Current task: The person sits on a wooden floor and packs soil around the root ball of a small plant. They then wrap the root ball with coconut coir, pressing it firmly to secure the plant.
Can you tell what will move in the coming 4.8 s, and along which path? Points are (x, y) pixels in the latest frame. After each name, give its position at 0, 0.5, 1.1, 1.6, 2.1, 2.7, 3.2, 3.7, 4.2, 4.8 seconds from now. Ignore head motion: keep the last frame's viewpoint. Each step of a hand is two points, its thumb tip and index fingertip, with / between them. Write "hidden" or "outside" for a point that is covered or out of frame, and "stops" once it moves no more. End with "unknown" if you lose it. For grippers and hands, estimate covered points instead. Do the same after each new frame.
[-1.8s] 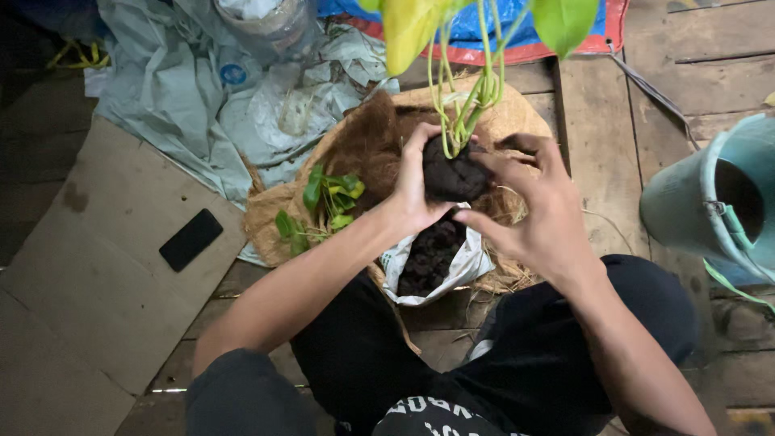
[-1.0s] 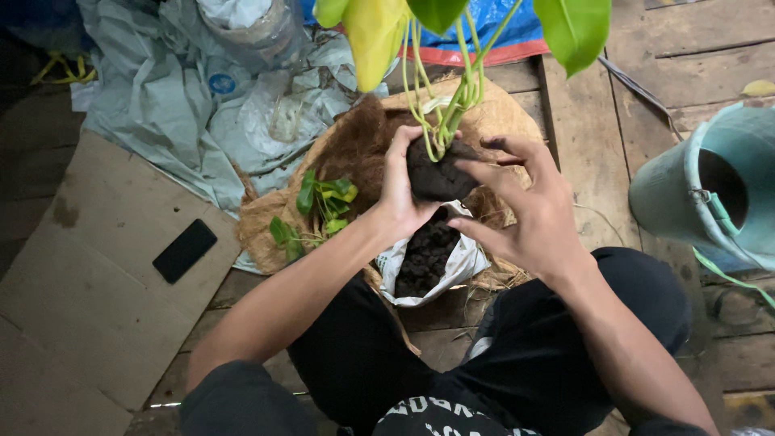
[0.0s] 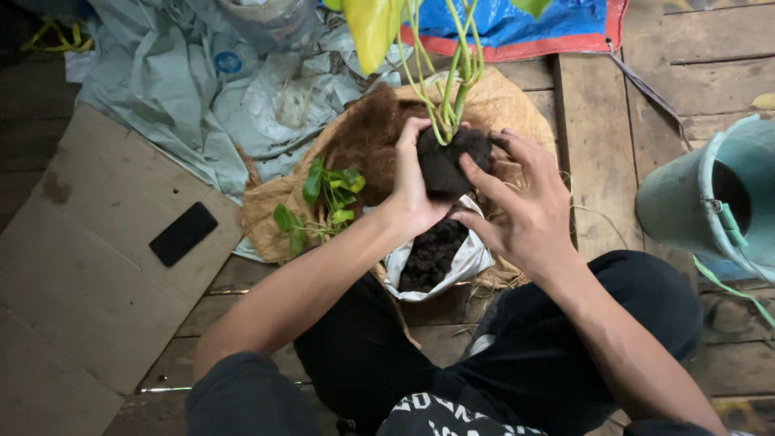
leafy plant with soil root ball: (452, 156) (450, 158) (461, 163) (454, 159) (459, 164) (466, 170) (463, 171) (469, 150) (469, 166) (491, 157)
left hand: (428, 119)/(465, 125) (427, 121)/(465, 128) (440, 122)/(477, 132) (429, 118)/(474, 127) (439, 118)/(483, 134) (447, 124)/(493, 144) (446, 117)/(502, 134) (443, 113)/(496, 117) (423, 121)/(474, 132) (439, 126)/(479, 128)
right hand: (460, 218)/(463, 164) (469, 215)/(478, 162) (467, 212)/(477, 163) (470, 208)/(487, 153) (492, 187)/(491, 154) (491, 189)/(499, 164) (498, 186)/(500, 159) (498, 170)/(516, 120) (445, 167)/(445, 140) (483, 148)/(482, 135)

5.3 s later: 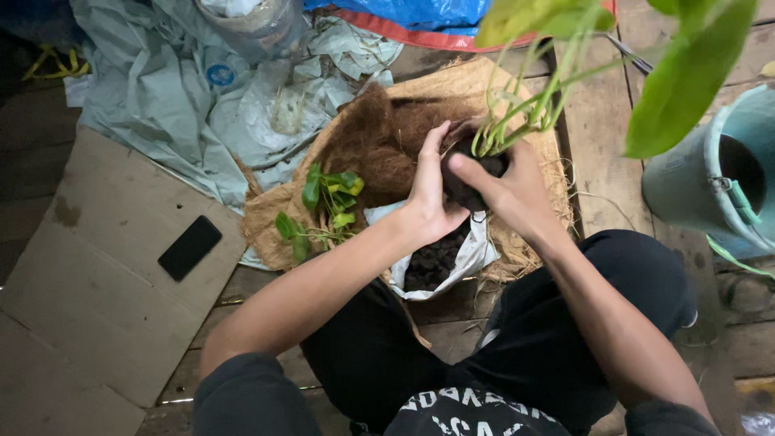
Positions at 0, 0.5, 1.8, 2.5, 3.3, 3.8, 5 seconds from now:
leafy plant with soil root ball: (475, 163) (480, 164) (494, 160) (461, 193) (441, 177) (407, 171) (456, 97)
left hand: (445, 123)/(484, 139) (439, 133)/(481, 144) (451, 125)/(499, 128) (412, 179)/(435, 146) (380, 166)/(402, 129) (358, 156)/(382, 120) (406, 106)/(415, 65)
right hand: (454, 162)/(466, 130) (456, 158)/(461, 143) (471, 164)/(479, 140) (441, 182)/(443, 165) (429, 154)/(426, 146) (385, 159)/(390, 138) (441, 104)/(443, 72)

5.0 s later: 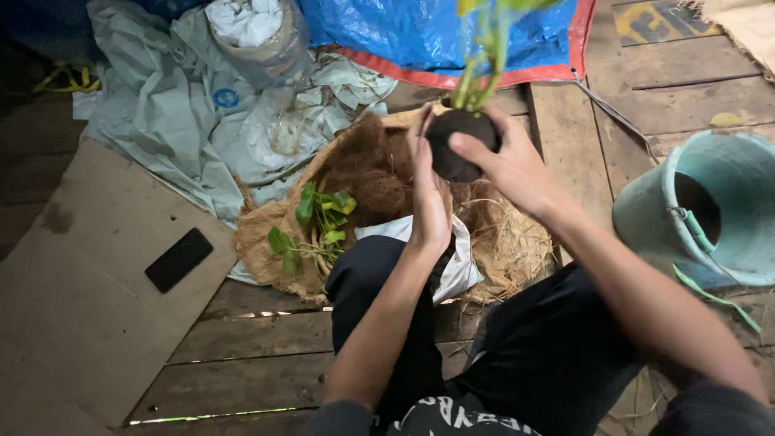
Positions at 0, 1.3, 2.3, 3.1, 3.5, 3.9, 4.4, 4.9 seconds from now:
leafy plant with soil root ball: (463, 136) (486, 130) (479, 127) (485, 132) (477, 141) (477, 149) (450, 188) (452, 175)
left hand: (419, 142)/(427, 108) (497, 180)/(463, 124) (486, 174)/(478, 174) (470, 179)/(463, 185) (432, 160)/(393, 119) (429, 158)/(429, 136) (409, 162)/(438, 143) (397, 178)/(419, 137)
right hand: (451, 141)/(451, 115) (515, 109)/(472, 112) (504, 114)/(467, 111) (508, 116)/(473, 113) (496, 124)/(466, 119) (495, 121)/(463, 122) (441, 210)/(435, 159) (444, 158)/(438, 150)

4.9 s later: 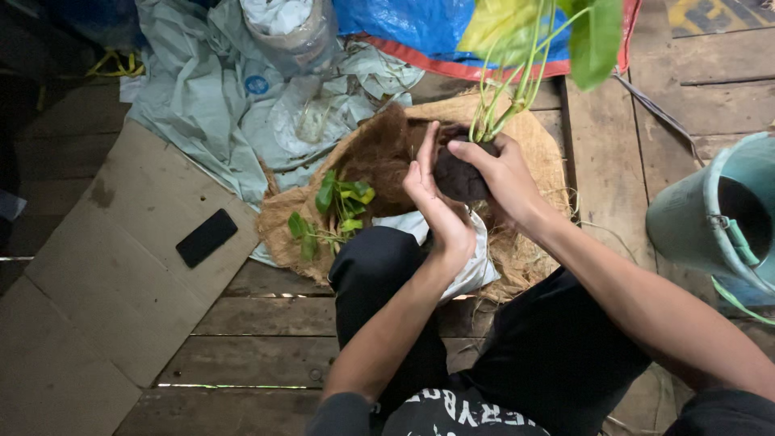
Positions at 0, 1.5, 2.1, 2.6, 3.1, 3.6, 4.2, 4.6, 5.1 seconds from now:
leafy plant with soil root ball: (467, 163) (455, 147) (453, 170) (443, 166) (434, 170) (402, 183) (399, 180) (384, 186) (389, 187)
white bag of soil: (451, 259) (451, 259) (451, 259) (451, 259) (451, 259) (451, 259) (444, 253) (449, 233) (446, 234)
left hand: (410, 164)/(435, 123) (415, 151)/(431, 118) (416, 143)/(450, 138) (408, 148)/(441, 134) (406, 153)/(431, 139) (375, 161)/(399, 152) (368, 163)/(394, 154) (357, 174)/(376, 161) (361, 176)/(383, 161)
right hand: (459, 146)/(454, 137) (441, 156)/(445, 129) (442, 203)/(443, 142) (448, 180)/(455, 118) (483, 154)/(470, 126) (499, 129)/(486, 125) (441, 222)/(434, 213) (446, 178)/(442, 176) (448, 201)/(446, 182)

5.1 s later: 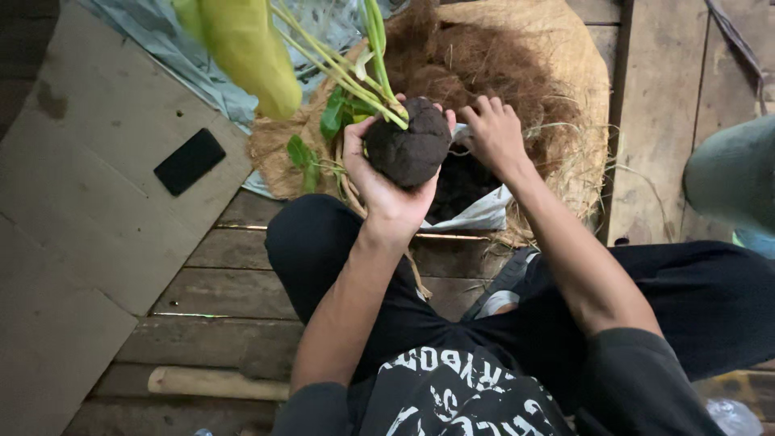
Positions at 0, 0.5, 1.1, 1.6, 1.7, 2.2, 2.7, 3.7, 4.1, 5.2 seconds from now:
leafy plant with soil root ball: (407, 137) (434, 141) (421, 139) (429, 137) (428, 137) (422, 137) (436, 139) (459, 174) (461, 173) (462, 169)
small clump of dark soil: hidden hidden hidden hidden hidden hidden (520, 122) (541, 133) (545, 133) (520, 160)
left hand: (369, 120)/(399, 99) (395, 120)/(434, 106) (382, 125)/(414, 104) (386, 119)/(419, 99) (390, 121)/(425, 99) (381, 119)/(412, 98) (395, 121)/(429, 103) (418, 143)/(466, 136) (418, 141)/(462, 139) (420, 136)/(464, 126)
right hand: (468, 138)/(468, 114) (465, 175)/(482, 150) (466, 185)/(476, 155) (470, 168)/(471, 146) (462, 175)/(461, 157) (453, 180)/(459, 170) (509, 145)/(510, 125) (543, 136)/(524, 123) (544, 132)/(528, 121) (530, 191)/(521, 157)

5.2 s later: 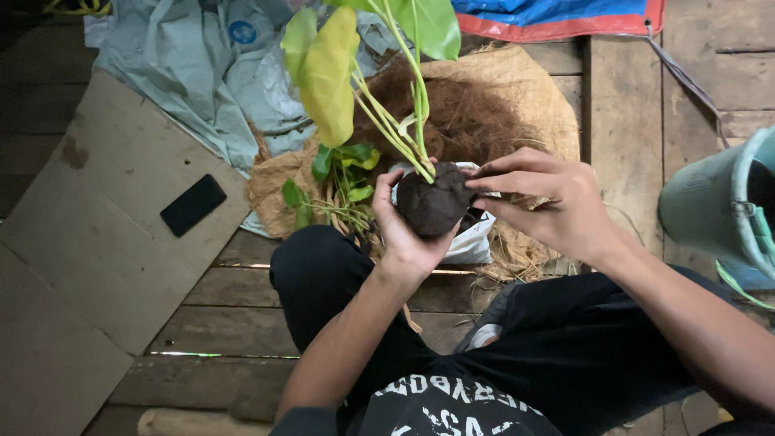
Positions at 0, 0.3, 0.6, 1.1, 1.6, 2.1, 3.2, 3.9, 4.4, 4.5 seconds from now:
left hand: (396, 168)/(433, 160) (400, 168)/(436, 161) (407, 168)/(439, 163) (410, 166)/(440, 161) (410, 170)/(441, 166) (418, 173)/(448, 168) (404, 168)/(435, 161) stops
right hand: (484, 209)/(472, 180) (490, 212)/(472, 188) (489, 217)/(470, 195) (500, 225)/(463, 203) (492, 224)/(477, 210) (506, 228)/(467, 209) (481, 228)/(472, 200) (480, 222)/(478, 200) (487, 222)/(484, 204) (487, 223)/(484, 205)

